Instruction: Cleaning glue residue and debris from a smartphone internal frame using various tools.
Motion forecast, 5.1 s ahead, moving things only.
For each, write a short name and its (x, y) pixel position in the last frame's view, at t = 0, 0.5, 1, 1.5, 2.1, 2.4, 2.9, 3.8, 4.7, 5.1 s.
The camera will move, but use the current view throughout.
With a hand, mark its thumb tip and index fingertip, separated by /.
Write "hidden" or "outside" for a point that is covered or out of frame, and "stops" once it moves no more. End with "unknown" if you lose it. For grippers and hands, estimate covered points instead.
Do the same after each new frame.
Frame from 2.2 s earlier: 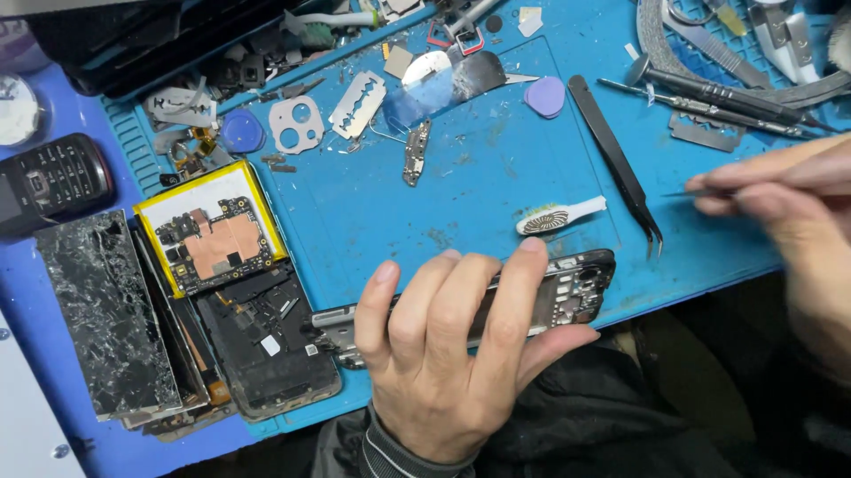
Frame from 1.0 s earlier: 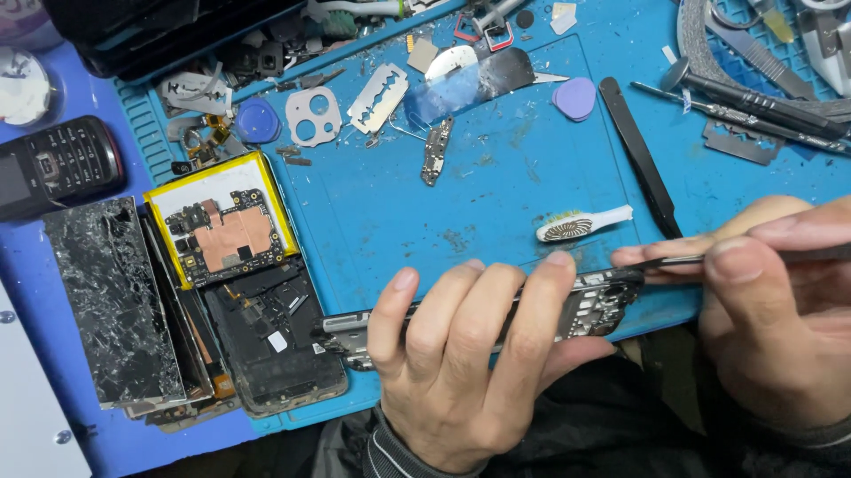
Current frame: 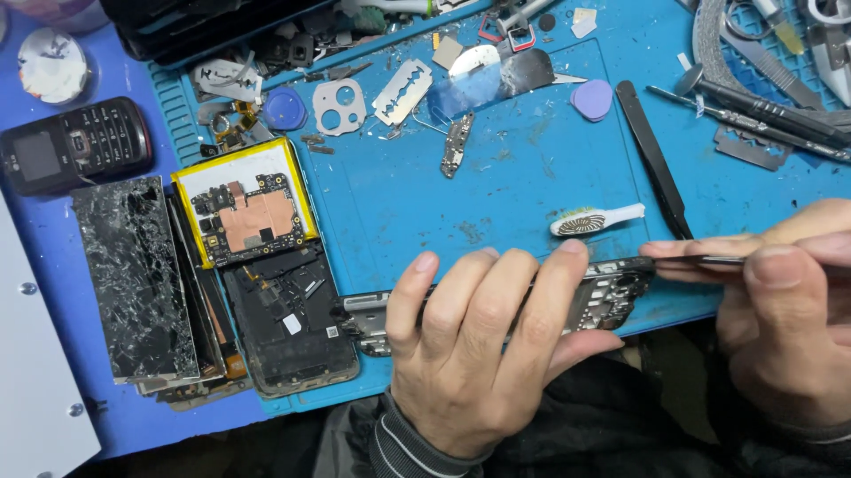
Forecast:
smartphone internal frame: (505, 308) (499, 307) (492, 307) (492, 315) (477, 313) (489, 324) (486, 322) (456, 333) (448, 341) (452, 342)
metal scalpel: (758, 262) (760, 253) (747, 255) (746, 253) (749, 236) (744, 240) (722, 258) (686, 255) (624, 267) (655, 255)
left hand: (612, 319)/(570, 243) (613, 322)/(550, 283) (603, 326)/(532, 333) (597, 330)/(530, 333) (602, 338)/(507, 273) (593, 337)/(472, 283) (588, 340)/(480, 300) (536, 347)/(397, 296) (526, 350)/(401, 309) (527, 352)/(414, 310)
right hand: (775, 256)/(779, 233) (738, 246)/(785, 227) (726, 244)/(732, 230) (714, 244)/(735, 226) (765, 221)/(757, 217) (753, 223)/(744, 215) (703, 248)/(675, 239) (683, 252)/(678, 237) (557, 260)/(575, 260) (588, 254)/(599, 246)

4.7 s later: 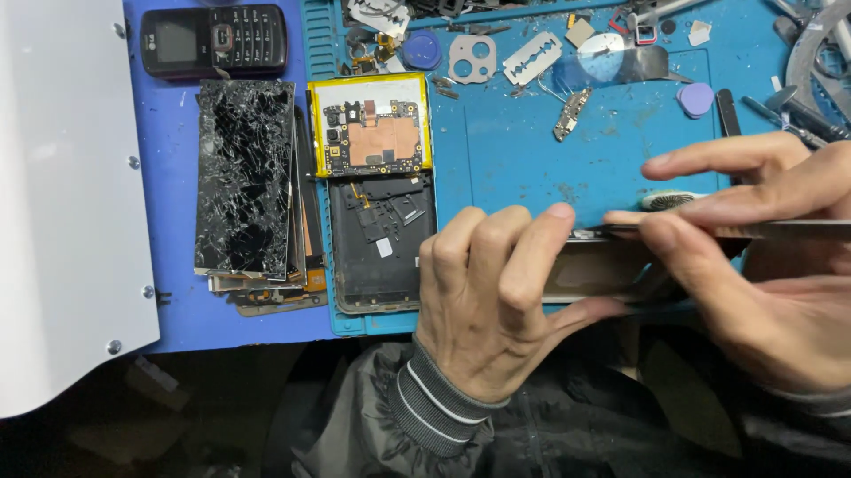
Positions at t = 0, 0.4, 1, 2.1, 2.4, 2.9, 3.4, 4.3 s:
smartphone internal frame: (572, 268) (573, 271) (575, 273) (573, 267) (574, 270) hidden hidden (583, 237)
metal scalpel: (731, 231) (761, 224) (735, 228) (715, 221) (722, 224) (779, 178) (727, 226) (669, 267)
left hand: (628, 294)/(557, 221) (629, 295)/(566, 225) (628, 297)/(563, 229) (625, 278)/(568, 224) (627, 280)/(567, 226) (564, 222)/(553, 210) (669, 270)/(559, 178) (618, 246)/(569, 185)
right hand: (662, 223)/(684, 222) (692, 221)/(704, 215) (750, 218)/(708, 202) (677, 222)/(657, 224) (698, 222)/(678, 219) (717, 192)/(764, 172) (668, 240)/(680, 213) (699, 269)/(647, 246)

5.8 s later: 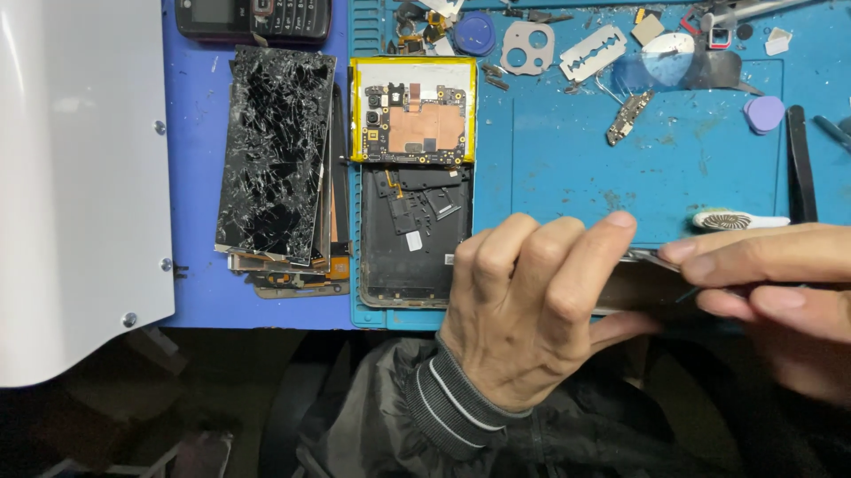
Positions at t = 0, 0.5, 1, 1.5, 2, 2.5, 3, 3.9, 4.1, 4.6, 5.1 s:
smartphone internal frame: (622, 284) (618, 285) (617, 289) (613, 290) (615, 287) (619, 294) (663, 332) (650, 291) (651, 289) (629, 284) (616, 283)
metal scalpel: (738, 288) (735, 287) (733, 286) (702, 286) (712, 281) (703, 293) (689, 313) outside stops
cut-off white toothbrush: (739, 220) (739, 220) (739, 220) (739, 220) (739, 220) (739, 220) (739, 220) (739, 220) (804, 234) outside (775, 276)
left hand: (671, 298)/(616, 223) (670, 306)/(608, 217) (668, 315)/(604, 218) (668, 309)/(605, 220) (668, 309)/(609, 220) (669, 317)/(605, 230) (720, 369)/(637, 242) (668, 318)/(621, 231) (670, 312)/(614, 228) (664, 313)/(611, 220) (658, 310)/(615, 217)
right hand: (739, 308)/(747, 284) (760, 283)/(706, 269) (742, 273)/(718, 274) (688, 306)/(715, 295) (707, 300)/(749, 292) (819, 251)/(773, 166) (668, 278)/(652, 251) (824, 235)/(842, 189) (745, 234)/(717, 199) (794, 294)/(782, 281) (757, 268)/(754, 264)

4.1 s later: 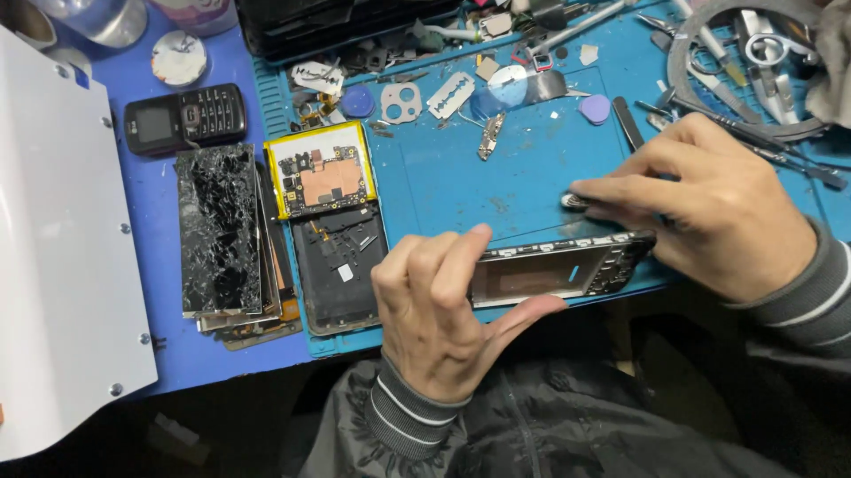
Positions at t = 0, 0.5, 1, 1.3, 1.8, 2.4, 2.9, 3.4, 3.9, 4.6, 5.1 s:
smartphone internal frame: (532, 274) (516, 274) (506, 275) (513, 279) (521, 277) (537, 285) (544, 271) (560, 272) (591, 268) (599, 338) (589, 340)
cut-off white toothbrush: (585, 202) (636, 235) (599, 230) (658, 234) (685, 242) (709, 248) (724, 214) (658, 231) (664, 221) (655, 251) (612, 268)
left hand: (564, 290)/(478, 231) (563, 293)/(474, 226) (559, 292)/(471, 223) (558, 291)/(482, 226) (568, 300)/(481, 216) (573, 308)/(491, 225) (573, 310)/(521, 208) (546, 248)/(546, 236) (636, 214)/(626, 214) (586, 298)/(588, 284) (572, 306)/(578, 282)
right hand: (618, 213)/(580, 191) (662, 251)/(644, 243) (631, 237)/(623, 235) (665, 244)/(652, 224) unknown

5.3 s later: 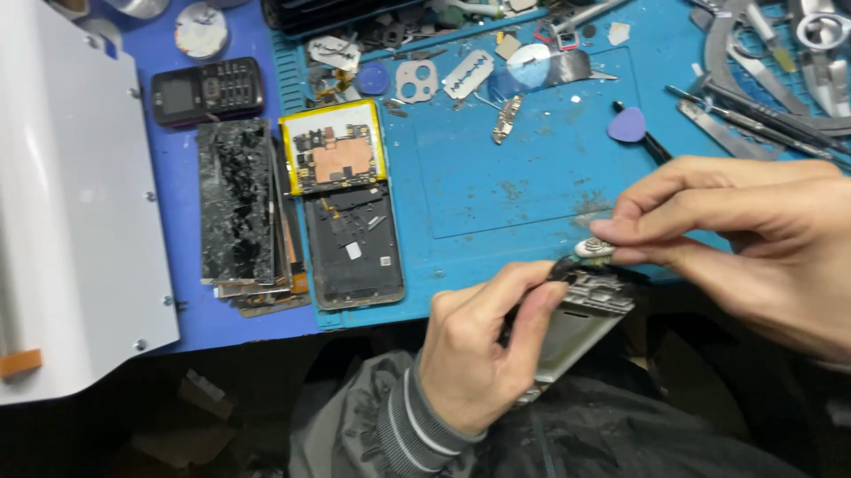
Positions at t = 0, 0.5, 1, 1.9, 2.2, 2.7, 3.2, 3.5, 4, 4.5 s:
smartphone internal frame: (565, 332) (561, 314) (608, 316) (539, 269) (525, 221) (518, 228) (424, 199) (341, 274) (362, 321) (366, 308)
cut-off white toothbrush: (598, 248) (674, 230) (592, 245) (687, 218) (622, 264) (565, 191) (630, 365) (740, 226) (744, 111) (762, 112)
left hand: (558, 291)/(567, 269) (527, 278)/(533, 257) (578, 276)/(582, 259) (468, 182)/(499, 172) (424, 196)/(434, 168) (416, 208)/(438, 195) (303, 193)/(341, 190) (228, 262)/(273, 250) (274, 292)/(270, 250) (291, 294)/(283, 257)
right hand: (618, 257)/(592, 238) (705, 227)/(690, 211) (654, 257)/(642, 233) (689, 236)/(701, 200) (638, 295)/(651, 268) (582, 224)/(603, 205) (651, 366)/(653, 359) (760, 251)/(741, 248) (739, 112)/(782, 102) (595, 97)/(582, 57)

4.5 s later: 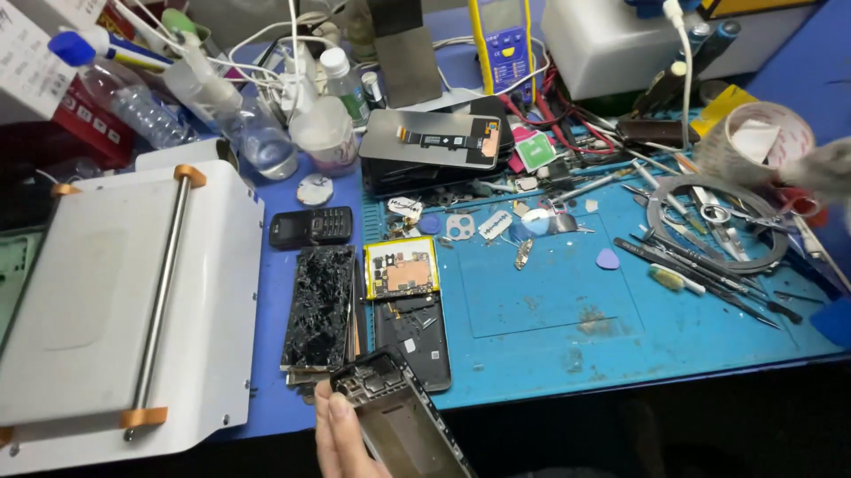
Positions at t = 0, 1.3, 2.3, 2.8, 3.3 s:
smartphone internal frame: (403, 432) (441, 475) (575, 386) (613, 356) (654, 339)
off-white cleaning cloth: (824, 166) (752, 427) hidden hidden outside
left hand: (344, 411)/(335, 379) (365, 429)/(358, 391) (504, 337)/(509, 338) (657, 301)/(657, 302) (652, 297)/(652, 288)
right hand: (579, 265)/(565, 239) (744, 408)/(718, 409) unknown

